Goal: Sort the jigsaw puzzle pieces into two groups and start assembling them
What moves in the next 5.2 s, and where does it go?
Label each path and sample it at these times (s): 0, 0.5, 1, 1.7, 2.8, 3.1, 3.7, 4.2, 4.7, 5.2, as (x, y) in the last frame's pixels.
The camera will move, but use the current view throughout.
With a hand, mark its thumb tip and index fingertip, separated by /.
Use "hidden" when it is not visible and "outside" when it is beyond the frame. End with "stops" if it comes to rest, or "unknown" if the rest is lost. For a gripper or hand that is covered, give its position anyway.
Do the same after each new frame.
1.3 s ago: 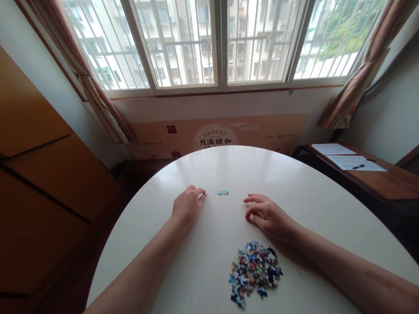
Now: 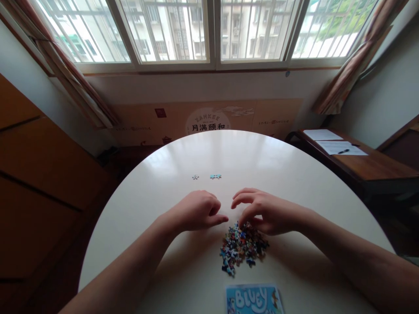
light blue puzzle piece: hidden (234, 228) (230, 229) (228, 224) (243, 188) stops
dark blue and white puzzle piece: hidden hidden hidden hidden (239, 221) (236, 220) (234, 211) (233, 206) (242, 197) (241, 197)
left hand: (226, 220)/(208, 222) (229, 231)/(236, 232) (226, 230)/(233, 232) (224, 225)/(229, 226) (232, 224)/(240, 224) (231, 221)/(235, 223) (228, 213)/(231, 211) (230, 208)/(231, 209) (234, 224)/(242, 225) (234, 225)/(241, 228)
right hand: (250, 220)/(240, 231) (250, 206)/(239, 215) (250, 206)/(240, 216) (250, 205)/(241, 215) (250, 196)/(238, 200) (242, 205)/(229, 203) (242, 208)/(238, 209) (239, 210)/(236, 208) (247, 198)/(245, 202) (251, 214)/(248, 222)

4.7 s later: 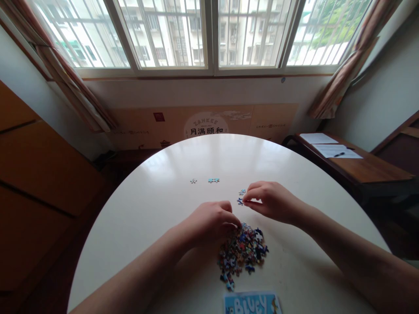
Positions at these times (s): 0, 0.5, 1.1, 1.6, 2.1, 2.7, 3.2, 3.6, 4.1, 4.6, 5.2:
dark multicolored puzzle piece: hidden hidden (224, 210) (225, 210) (233, 205) (233, 205) (233, 205) (233, 205) (233, 202) (238, 199) (238, 199)
pale blue patterned puzzle piece: hidden hidden hidden hidden hidden (245, 228) (226, 214) (226, 213) (237, 207) stops
reddish pink puzzle piece: hidden hidden hidden hidden hidden hidden hidden hidden hidden (247, 231) (244, 211)
left hand: (233, 229)/(241, 230) (233, 231)/(240, 233) (223, 215)/(222, 215) (220, 212)/(222, 214) (224, 217)/(232, 217) (232, 226)/(248, 229) (220, 216)/(225, 217) (220, 218)/(226, 217) (226, 214)/(232, 211) (233, 216)/(240, 214) (226, 207)/(229, 211)
right hand: (246, 203)/(244, 206) (250, 219)/(247, 226) (247, 215)/(240, 220) (250, 198)/(242, 199) (256, 220)/(245, 230) (259, 205)/(253, 213) (258, 206)/(251, 213) (257, 207)/(249, 215) (258, 209)/(250, 216) (253, 233)/(247, 233) (248, 216)/(242, 215)

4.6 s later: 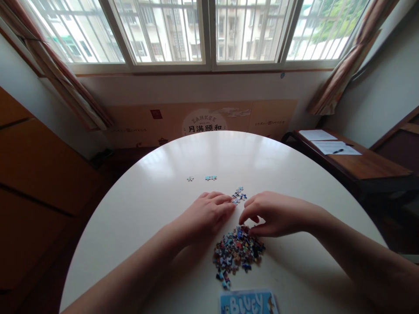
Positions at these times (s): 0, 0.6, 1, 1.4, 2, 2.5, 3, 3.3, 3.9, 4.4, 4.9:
reddish pink puzzle piece: (244, 229) (241, 209) (226, 212) (218, 206) (202, 179) stops
left hand: (230, 214)/(238, 212) (223, 205)/(226, 209) (217, 204)/(218, 205) (213, 207)/(218, 209) (198, 180)/(201, 181) (198, 179)/(202, 179) (198, 181)/(202, 179) (196, 180)/(201, 178) (188, 181)/(191, 177) (186, 180)/(190, 178) (199, 182)/(201, 177)
right hand: (250, 231)/(244, 231) (245, 213)/(239, 212) (241, 191)/(238, 190) (246, 182)/(243, 184) (243, 184)/(241, 186) (243, 183)/(241, 186) (244, 182)/(242, 186) (244, 182)/(242, 185) (245, 181)/(243, 185) (246, 181)/(243, 184) (258, 219)/(253, 219)

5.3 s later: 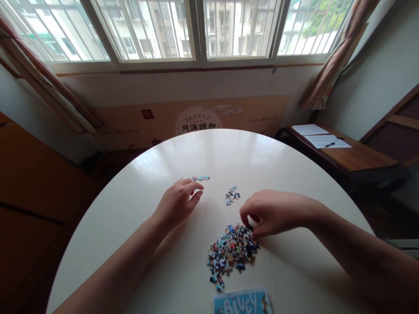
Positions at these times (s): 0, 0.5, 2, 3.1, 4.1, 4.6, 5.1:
navy puzzle piece: (252, 231) (250, 225) (244, 216) (225, 204) (242, 205) stops
blue and purple puzzle piece: hidden hidden hidden hidden (213, 212) (188, 193) (187, 184)
left hand: (200, 191)/(203, 192) (200, 195)/(204, 195) (203, 204)/(211, 204) (178, 186)/(181, 189) (206, 212)/(208, 216) (184, 190)/(187, 191) (182, 185)/(186, 184)
right hand: (257, 235)/(249, 230) (256, 228)/(252, 228) (247, 220)/(247, 219) (225, 204)/(221, 201) (242, 179)/(234, 181) stops

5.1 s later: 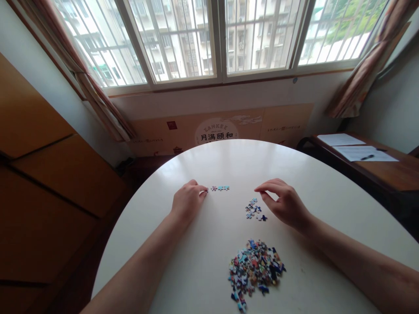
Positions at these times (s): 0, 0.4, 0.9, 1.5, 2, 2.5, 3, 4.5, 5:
left hand: (203, 192)/(206, 192) (204, 190)/(208, 189) (205, 191)/(208, 190) (195, 190)/(198, 188) (199, 190)/(201, 189) (199, 190)/(201, 187) (220, 200)/(220, 190) stops

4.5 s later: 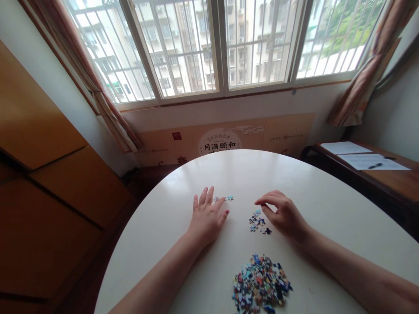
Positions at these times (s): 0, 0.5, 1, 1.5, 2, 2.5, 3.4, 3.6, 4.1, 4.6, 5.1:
left hand: (226, 211)/(224, 200) (226, 211)/(225, 201) (228, 221)/(224, 231) (228, 224)/(226, 224) (228, 211)/(225, 202) (235, 211)/(230, 200) (235, 211)/(230, 199) (235, 211)/(230, 200) (233, 218)/(231, 216) (239, 236)/(222, 247) (237, 237)/(221, 247)
right hand: (263, 205)/(256, 207) (263, 205)/(256, 207) (265, 204)/(257, 206) (265, 204)/(258, 206) (264, 204)/(257, 206) (263, 204)/(255, 206) (263, 203)/(255, 205) (263, 204)/(256, 206) (271, 202)/(262, 204) (269, 239)/(263, 244) (274, 259)/(270, 268)

